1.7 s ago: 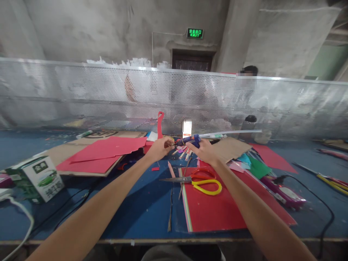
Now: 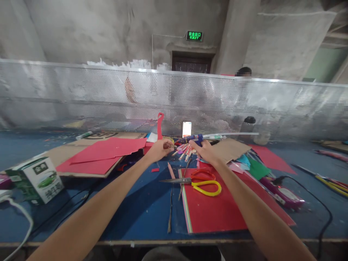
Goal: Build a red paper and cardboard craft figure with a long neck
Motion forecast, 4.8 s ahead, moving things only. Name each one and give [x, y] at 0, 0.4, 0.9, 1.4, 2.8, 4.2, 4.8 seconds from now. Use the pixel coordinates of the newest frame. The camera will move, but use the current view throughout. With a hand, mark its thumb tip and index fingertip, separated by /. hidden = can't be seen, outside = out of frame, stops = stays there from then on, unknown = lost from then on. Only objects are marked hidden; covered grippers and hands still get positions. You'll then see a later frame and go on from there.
blue hot glue gun: [196, 138] [196, 138] [195, 140] [198, 138] [195, 145] [190, 158] [190, 158]
left hand: [173, 149]/[173, 147] [173, 146]/[172, 143] [171, 143]/[169, 141] [172, 149]/[171, 147] [171, 147]/[171, 144] [173, 152]/[172, 149] [180, 153]/[180, 148]
right hand: [190, 141]/[193, 150] [190, 141]/[197, 151] [189, 143]/[193, 150] [192, 145]/[196, 148] [190, 155]/[194, 153] [189, 156]/[191, 155] [180, 154]/[181, 149]

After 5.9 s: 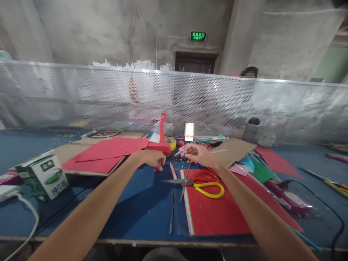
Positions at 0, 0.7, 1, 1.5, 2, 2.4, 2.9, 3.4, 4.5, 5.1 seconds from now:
small red paper strip: [157, 170] [155, 170] [158, 168] [161, 164] [165, 160] [169, 156] [174, 156] [180, 155] [183, 155] [183, 155]
small thin cardboard piece: [184, 156] [182, 159] [181, 163] [182, 164] [182, 161] [182, 158] [182, 159] [182, 158] stops
left hand: [160, 171]/[162, 167] [156, 172]/[159, 168] [156, 172]/[158, 169] [155, 172]/[158, 170] [170, 159]/[167, 158] [173, 154]/[172, 153] [176, 155]/[176, 149] [179, 156]/[178, 151] [184, 156]/[181, 162] [185, 158]/[181, 162]
right hand: [185, 156]/[185, 153] [185, 160]/[183, 157] [183, 164]/[182, 162] [183, 165]/[182, 163] [183, 163]/[182, 161] [184, 158]/[183, 157] stops

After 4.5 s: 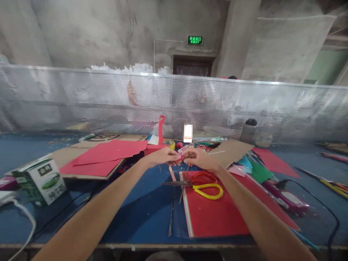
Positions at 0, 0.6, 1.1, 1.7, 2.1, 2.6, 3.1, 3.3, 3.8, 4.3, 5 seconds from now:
left hand: [183, 158]/[180, 164] [184, 160]/[180, 164] [186, 158]/[180, 160] [184, 155]/[181, 160] [185, 153]/[180, 158] [184, 153]/[179, 158] [185, 155]/[180, 159] [185, 155]/[179, 158] [180, 150]/[180, 156] [183, 154]/[180, 160] [175, 148]/[170, 152]
right hand: [183, 162]/[181, 159] [183, 162]/[182, 159] [183, 159]/[182, 157] [184, 157]/[182, 155] stops

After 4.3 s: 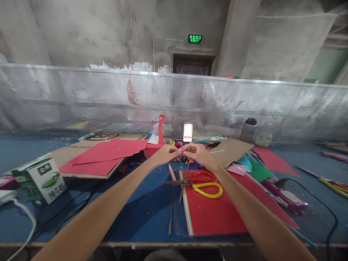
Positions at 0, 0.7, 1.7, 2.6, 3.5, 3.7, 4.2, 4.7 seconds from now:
blue hot glue gun: [189, 160] [189, 160] [189, 160] [189, 160] [189, 160] [189, 160] [193, 156] [194, 155]
red long-necked craft figure: [160, 138] [160, 138] [160, 138] [161, 140] [161, 144] [161, 147] [160, 150] [161, 152]
small red paper strip: [182, 152] [181, 154] [179, 156] [180, 169] hidden hidden hidden hidden
left hand: [183, 153]/[179, 159] [174, 147]/[170, 152] [181, 157]/[177, 158] [159, 147]/[158, 144] [163, 150]/[163, 145] [164, 152]/[165, 149] [163, 157]/[169, 151] [161, 164]/[166, 152]
right hand: [183, 153]/[182, 153] [184, 154]/[183, 153] [180, 160]/[178, 155] [182, 172]/[183, 169] [186, 176]/[184, 168] [189, 167]/[189, 163] [192, 159]/[203, 166] [192, 159]/[202, 163]

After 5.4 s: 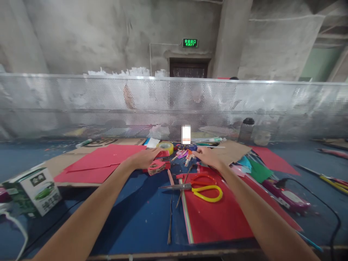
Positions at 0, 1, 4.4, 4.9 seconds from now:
blue hot glue gun: [192, 149] [193, 144] [186, 153] [183, 153]
right hand: [193, 152]/[198, 158] [194, 147]/[197, 152] [179, 156]/[181, 160] [176, 156]/[179, 160]

